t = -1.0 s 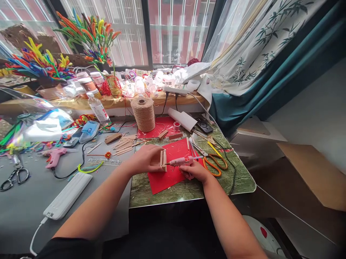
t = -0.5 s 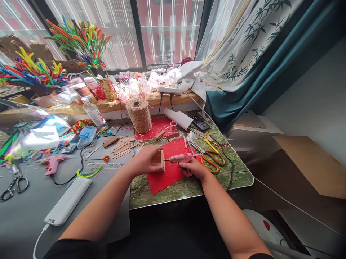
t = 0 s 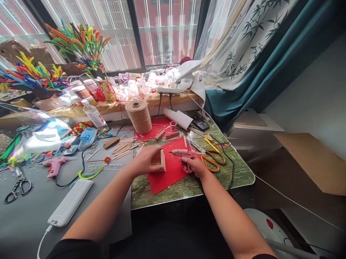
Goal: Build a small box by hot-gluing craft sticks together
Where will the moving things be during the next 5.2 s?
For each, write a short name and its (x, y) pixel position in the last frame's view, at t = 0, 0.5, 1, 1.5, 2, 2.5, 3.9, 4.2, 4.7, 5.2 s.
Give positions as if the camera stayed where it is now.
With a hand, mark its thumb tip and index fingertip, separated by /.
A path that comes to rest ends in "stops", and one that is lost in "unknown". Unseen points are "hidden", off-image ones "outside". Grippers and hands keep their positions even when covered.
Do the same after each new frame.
small wooden craft-stick box: (159, 160) (160, 160) (160, 160) (159, 161) (160, 160) (160, 160) (160, 160) (160, 160) (152, 163) (153, 165)
left hand: (164, 169)/(164, 150) (164, 169)/(165, 147) (165, 170)/(166, 148) (165, 171)/(165, 149) (164, 170)/(166, 149) (166, 170)/(166, 150) (165, 171)/(165, 148) (165, 171)/(165, 149) (151, 176)/(148, 150) (149, 175)/(149, 150)

